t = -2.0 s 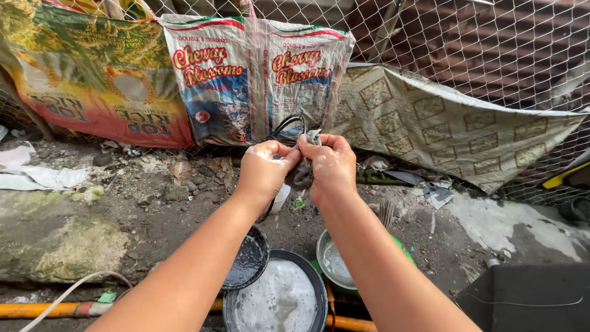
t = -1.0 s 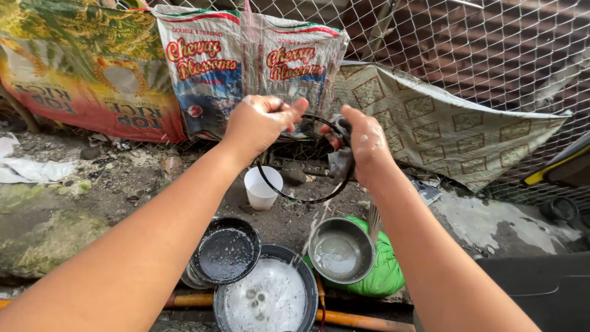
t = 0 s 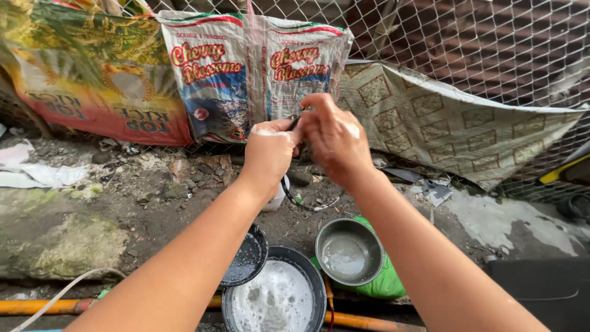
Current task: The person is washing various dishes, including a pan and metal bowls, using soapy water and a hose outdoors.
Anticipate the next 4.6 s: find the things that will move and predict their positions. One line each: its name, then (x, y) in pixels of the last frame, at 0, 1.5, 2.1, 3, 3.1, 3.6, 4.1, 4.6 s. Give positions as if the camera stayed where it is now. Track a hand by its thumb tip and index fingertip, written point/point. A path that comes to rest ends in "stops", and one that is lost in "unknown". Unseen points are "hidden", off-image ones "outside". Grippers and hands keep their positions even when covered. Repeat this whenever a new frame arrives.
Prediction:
coiled black cable: (304, 171) (282, 192) (274, 179) (239, 172) (237, 173) (244, 175) (281, 157) (305, 156)
gray washcloth: hidden (302, 147) (323, 186) (277, 154) (276, 153) (280, 155) (304, 141) (326, 132)
left hand: (303, 124)/(306, 139) (273, 145)/(283, 155) (283, 159)/(291, 170) (255, 152)/(257, 153) (255, 155)/(257, 155) (262, 159)/(264, 159) (286, 142)/(282, 147) (319, 179)/(313, 183)
right hand: (308, 112)/(312, 109) (343, 118)/(321, 123) (321, 170)/(322, 171) (273, 138)/(278, 135) (269, 137)/(269, 138) (274, 138)/(275, 136) (322, 113)/(304, 116) (333, 114)/(329, 121)

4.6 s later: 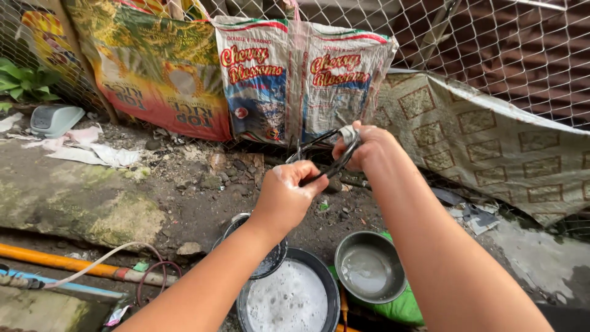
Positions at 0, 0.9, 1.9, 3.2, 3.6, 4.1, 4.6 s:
coiled black cable: (321, 159) (329, 153) (322, 146) (312, 157) (310, 157) (309, 177) (324, 181)
gray washcloth: (348, 138) (381, 132) (356, 138) (364, 148) (364, 152) (363, 173) (399, 144)
left hand: (326, 182)/(320, 185) (351, 166)/(335, 178) (344, 158)/(330, 173) (328, 178)/(307, 188) (329, 181)/(307, 194) (284, 125)/(285, 134) (299, 142)/(304, 155)
right hand: (358, 121)/(353, 128) (377, 124)/(376, 128) (361, 119)/(359, 125) (361, 127)/(360, 133) (360, 130)/(360, 132) (345, 130)/(344, 149) (391, 133)/(397, 122)

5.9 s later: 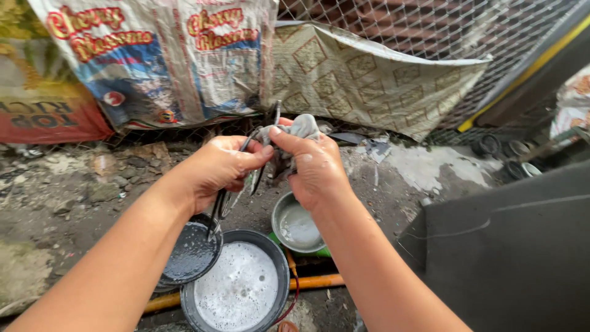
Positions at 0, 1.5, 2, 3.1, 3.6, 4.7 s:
coiled black cable: (247, 166) (208, 179) (200, 167) (198, 195) (176, 147) (210, 177)
gray washcloth: (293, 138) (249, 144) (243, 146) (232, 139) (222, 168) (222, 102)
left hand: (271, 150)/(260, 158) (239, 139)/(230, 154) (230, 152)/(219, 166) (214, 143)/(209, 150) (128, 130)/(150, 137) (206, 131)/(194, 144)
right hand: (276, 130)/(277, 119) (235, 113)/(228, 123) (224, 134)/(224, 122) (221, 137)/(225, 116) (209, 169)/(204, 162) (195, 91)/(218, 122)

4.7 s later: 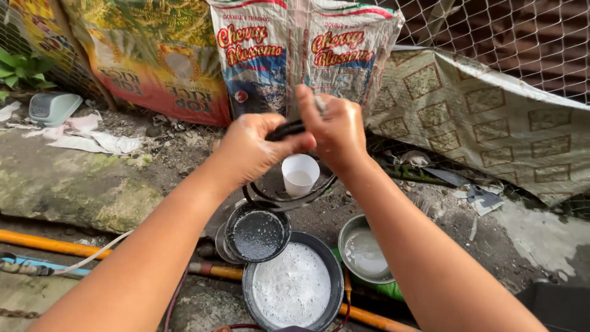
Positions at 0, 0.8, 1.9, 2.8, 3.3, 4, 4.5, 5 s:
coiled black cable: (290, 166) (311, 157) (307, 167) (296, 210) (314, 180) (340, 122) (325, 160) (331, 197)
gray washcloth: (320, 104) (373, 96) (395, 132) (352, 169) (360, 186) (358, 155) (386, 169) (356, 170)
left hand: (299, 125)/(286, 134) (307, 92)/(304, 109) (324, 139)/(321, 141) (335, 146)/(333, 159) (333, 144)/(334, 159) (336, 131)/(333, 119) (227, 51)/(238, 55) (321, 160)/(314, 155)
right hand: (301, 91)/(311, 122) (403, 62)/(381, 77) (407, 95)/(401, 96) (362, 133)/(347, 137) (353, 140)/(345, 155) (362, 103)/(361, 110) (365, 134)/(362, 143) (333, 141)/(338, 151)

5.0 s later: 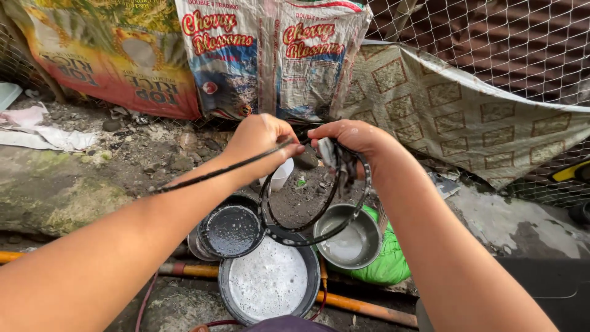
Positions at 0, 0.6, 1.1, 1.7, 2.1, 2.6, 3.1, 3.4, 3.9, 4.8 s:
coiled black cable: (312, 189) (269, 156) (305, 135) (302, 153) (304, 147) (302, 146) (309, 146) (338, 193) (308, 188) (308, 278)
gray washcloth: (336, 161) (313, 188) (318, 180) (320, 178) (324, 186) (322, 189) (321, 196) (311, 207) (355, 216) (314, 273)
left hand: (301, 152)/(294, 147) (298, 159)/(296, 167) (304, 150)/(302, 160) (305, 163)/(305, 176) (306, 169)/(302, 175) (310, 168)/(314, 179) (309, 170)/(309, 185) (299, 164)/(298, 186) (261, 180)/(266, 187) (305, 252)/(309, 248)
right hand: (312, 132)/(317, 143) (304, 155)/(301, 160) (309, 147)/(303, 154) (315, 155)/(311, 164) (317, 162)/(312, 170) (320, 163)/(318, 168) (319, 167)/(314, 170) (308, 170)/(303, 174) (356, 178)/(338, 180) (311, 234)/(308, 247)

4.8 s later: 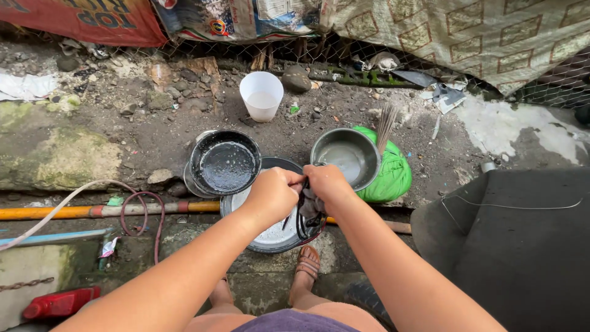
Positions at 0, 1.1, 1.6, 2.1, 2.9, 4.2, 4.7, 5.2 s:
coiled black cable: (306, 210) (333, 167) stops
gray washcloth: (312, 205) (340, 191) (286, 193) (256, 163) (266, 196) (269, 201) (224, 151) (235, 162)
orange hose spray nozzle: (319, 196) (319, 196) (319, 196) (319, 196) (319, 196) (311, 196) (272, 176) (257, 185)
left hand: (299, 186)/(304, 182) (275, 190)/(280, 190) (281, 178)/(261, 172) (265, 160)/(265, 174) (261, 195)/(264, 199) (265, 199)/(261, 200) (215, 148)/(220, 150) (271, 189)/(257, 191)
right hand: (305, 167)/(303, 180) (349, 175)/(343, 173) (299, 176)/(283, 181) (309, 185)/(304, 185) (319, 218)/(321, 213) (306, 209)/(303, 211) (290, 184)/(265, 186) (269, 201)/(254, 206)

